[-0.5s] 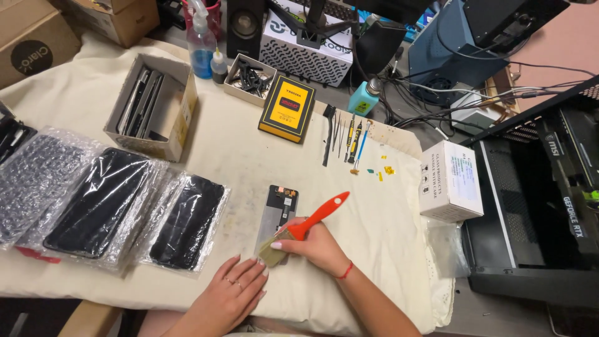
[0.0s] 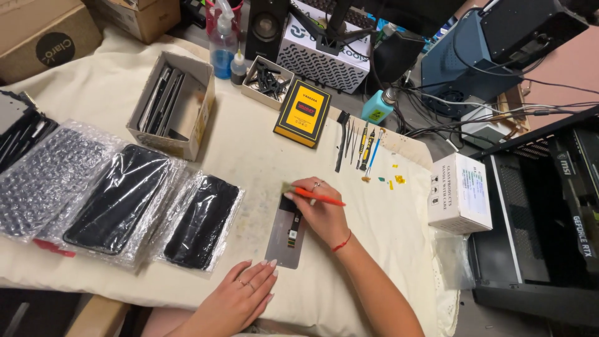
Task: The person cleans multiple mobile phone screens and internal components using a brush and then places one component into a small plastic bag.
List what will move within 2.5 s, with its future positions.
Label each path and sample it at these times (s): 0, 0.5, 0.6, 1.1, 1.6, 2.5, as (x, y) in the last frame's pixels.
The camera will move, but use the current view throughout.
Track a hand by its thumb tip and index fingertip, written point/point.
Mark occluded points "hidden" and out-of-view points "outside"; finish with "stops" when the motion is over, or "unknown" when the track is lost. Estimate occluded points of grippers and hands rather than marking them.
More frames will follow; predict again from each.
paintbrush with orange handle: (312, 195) (299, 271) (313, 246) (313, 246) (332, 251) (305, 270)
right hand: (288, 194)/(290, 192) (274, 275)/(276, 267) (285, 258)/(284, 251) (291, 242)/(295, 235) (299, 259)/(300, 250) (277, 280)/(277, 269)

